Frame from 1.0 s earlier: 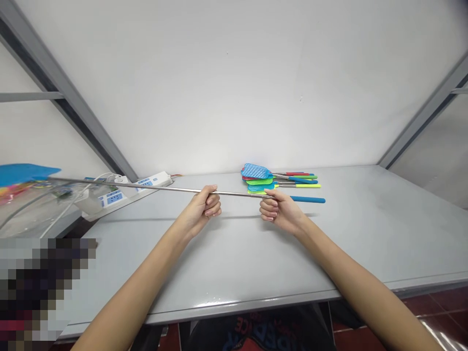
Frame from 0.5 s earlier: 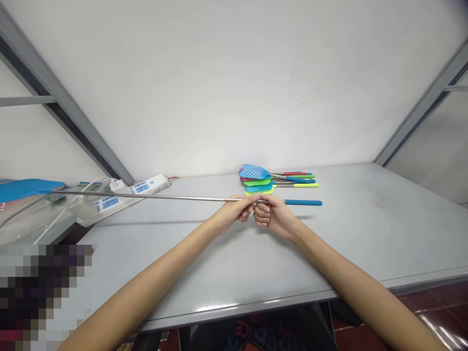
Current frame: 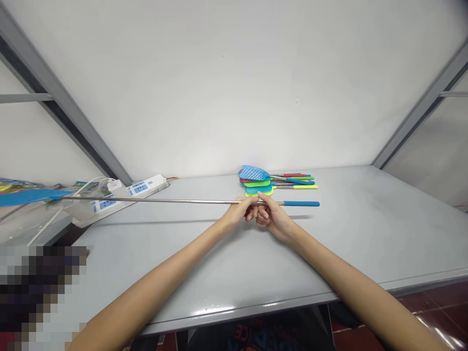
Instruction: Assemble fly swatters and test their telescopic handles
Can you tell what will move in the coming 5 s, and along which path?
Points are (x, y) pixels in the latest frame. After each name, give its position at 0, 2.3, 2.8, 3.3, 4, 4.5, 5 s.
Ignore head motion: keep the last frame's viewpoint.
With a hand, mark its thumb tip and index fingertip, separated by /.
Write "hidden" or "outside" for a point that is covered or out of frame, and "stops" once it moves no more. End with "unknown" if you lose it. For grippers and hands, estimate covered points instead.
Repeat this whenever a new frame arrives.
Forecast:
blue telescopic fly swatter: (161, 200) (155, 201) (149, 217) (149, 216) (145, 218) (165, 212) (172, 214)
left hand: (257, 198)/(256, 217) (226, 194)/(223, 203) (235, 198)/(229, 209) (236, 200)/(233, 212) (243, 199)/(240, 213) (238, 195)/(233, 210) (235, 195)/(233, 210)
right hand: (262, 195)/(269, 217) (271, 197)/(285, 204) (274, 196)/(286, 204) (269, 193)/(278, 205) (259, 198)/(255, 199) (273, 190)/(270, 195) (289, 187)/(285, 191)

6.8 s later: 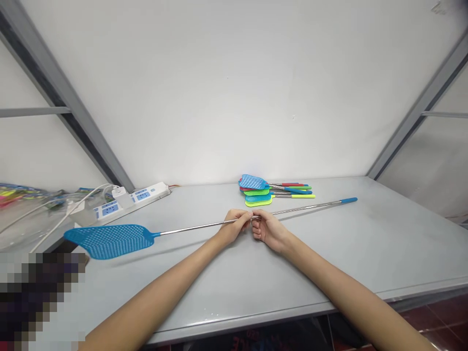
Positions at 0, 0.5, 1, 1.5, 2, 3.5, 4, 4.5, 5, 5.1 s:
blue telescopic fly swatter: (223, 222) (239, 212) (256, 212) (267, 213) (265, 214) (262, 220) (276, 216) (298, 215) (307, 221) (309, 221)
left hand: (252, 213)/(247, 229) (246, 206)/(247, 222) (224, 208)/(235, 212) (242, 211)/(250, 222) (246, 215)/(255, 228) (255, 216)/(257, 255) (251, 213)/(247, 230) (223, 198)/(229, 208) (221, 200)/(230, 203) (224, 201)/(235, 203)
right hand: (255, 211)/(256, 217) (261, 206)/(255, 207) (270, 208)/(268, 206) (264, 208)/(260, 211) (259, 209)/(261, 222) (255, 217)/(266, 243) (255, 211)/(263, 226) (259, 205)/(264, 218) (259, 207)/(254, 224) (259, 208)/(253, 226)

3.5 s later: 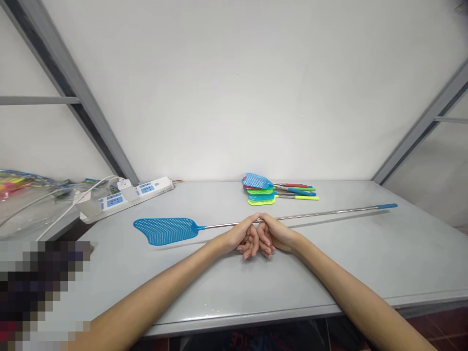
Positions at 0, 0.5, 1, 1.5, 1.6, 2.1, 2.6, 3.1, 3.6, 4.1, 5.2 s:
blue telescopic fly swatter: (265, 219) (279, 216) (301, 217) (311, 222) (313, 222) (313, 218) (315, 215) (316, 212) (315, 209) (308, 212) (291, 205)
left hand: (259, 215)/(259, 254) (254, 212)/(249, 229) (227, 195)/(232, 206) (224, 197)/(233, 201) (227, 198)/(238, 201) (231, 201)/(247, 198) (237, 205)/(252, 201) (241, 208)/(258, 206) (246, 212)/(262, 209) (248, 215)/(267, 215) (233, 204)/(249, 209)
right hand: (258, 216)/(269, 243) (258, 210)/(266, 226) (262, 205)/(267, 218) (262, 206)/(257, 223) (262, 207)/(256, 225) (266, 207)/(259, 224) (268, 208)/(262, 224) (268, 209)/(263, 225) (268, 209)/(263, 229) (265, 213)/(256, 239) (276, 204)/(271, 218)

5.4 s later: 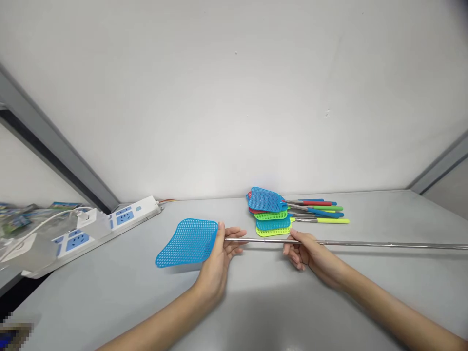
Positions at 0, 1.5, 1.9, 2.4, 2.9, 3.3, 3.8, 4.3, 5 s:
blue telescopic fly swatter: (322, 243) (324, 244) (326, 241) (325, 247) (325, 243) (315, 235) (319, 236) (318, 239) (326, 247)
left hand: (225, 228)/(239, 230) (234, 243)/(248, 238) (236, 242)/(250, 240) (238, 249)/(253, 245) (238, 248)/(254, 242) (224, 249)/(242, 243) (231, 248)/(251, 249) (236, 252)/(259, 252) (241, 254)/(265, 259)
right hand: (293, 232)/(286, 256) (304, 241)/(304, 271) (304, 237)/(304, 269) (301, 240)/(300, 276) (293, 238)/(288, 271) (282, 229)/(269, 258) (284, 230)/(273, 254) (287, 232)/(275, 259) (285, 237)/(269, 270)

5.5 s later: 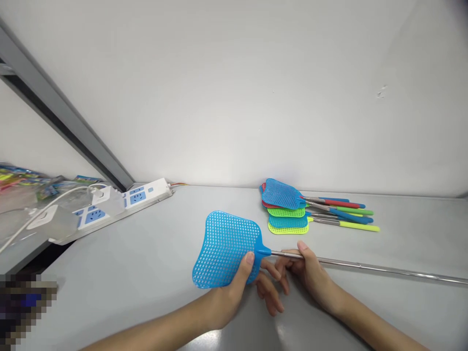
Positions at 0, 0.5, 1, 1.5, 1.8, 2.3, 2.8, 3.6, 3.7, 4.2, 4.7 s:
blue telescopic fly swatter: (358, 266) (363, 269) (367, 270) (351, 251) (333, 231) (332, 232) (340, 232) (323, 246) (320, 246) (323, 243) (325, 235)
left hand: (252, 255)/(281, 283) (258, 258)/(283, 292) (261, 260)/(284, 294) (243, 246)/(262, 270) (229, 236)/(241, 265) (237, 241)/(247, 261) (254, 248)/(252, 242) (238, 236)/(245, 233) (239, 237)/(246, 233) (241, 233)/(248, 236) (253, 216)/(257, 227)
right hand: (299, 243)/(278, 276) (293, 243)/(283, 286) (292, 244)/(284, 290) (294, 231)/(304, 258) (315, 217)/(325, 238) (314, 217)/(323, 238) (313, 217)/(320, 240) (302, 230)/(308, 258) (303, 230)/(307, 256) (303, 227)/(303, 252) (314, 221)/(316, 249)

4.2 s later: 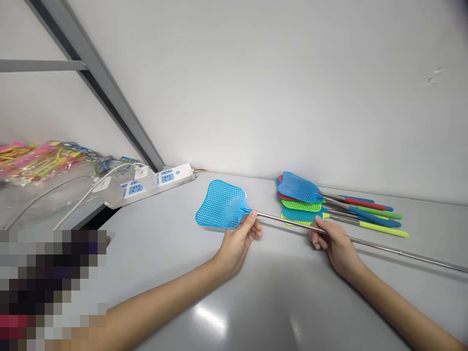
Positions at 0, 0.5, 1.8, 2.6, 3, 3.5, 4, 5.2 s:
blue telescopic fly swatter: (336, 236) (339, 228) (336, 229) (335, 230) (334, 236) (332, 238) (335, 237) (327, 240)
left hand: (254, 216)/(261, 221) (267, 203)/(269, 213) (266, 208)/(276, 207) (269, 213)/(278, 212) (282, 230)/(281, 240) (283, 232)/(298, 251) (283, 228)/(287, 235) (285, 240)/(285, 236)
right hand: (316, 219)/(314, 243) (329, 215)/(327, 241) (326, 218)/(328, 244) (326, 218)/(326, 242) (318, 224)/(322, 250) (315, 226)/(315, 257) (313, 224)/(310, 251) (309, 228)/(309, 254)

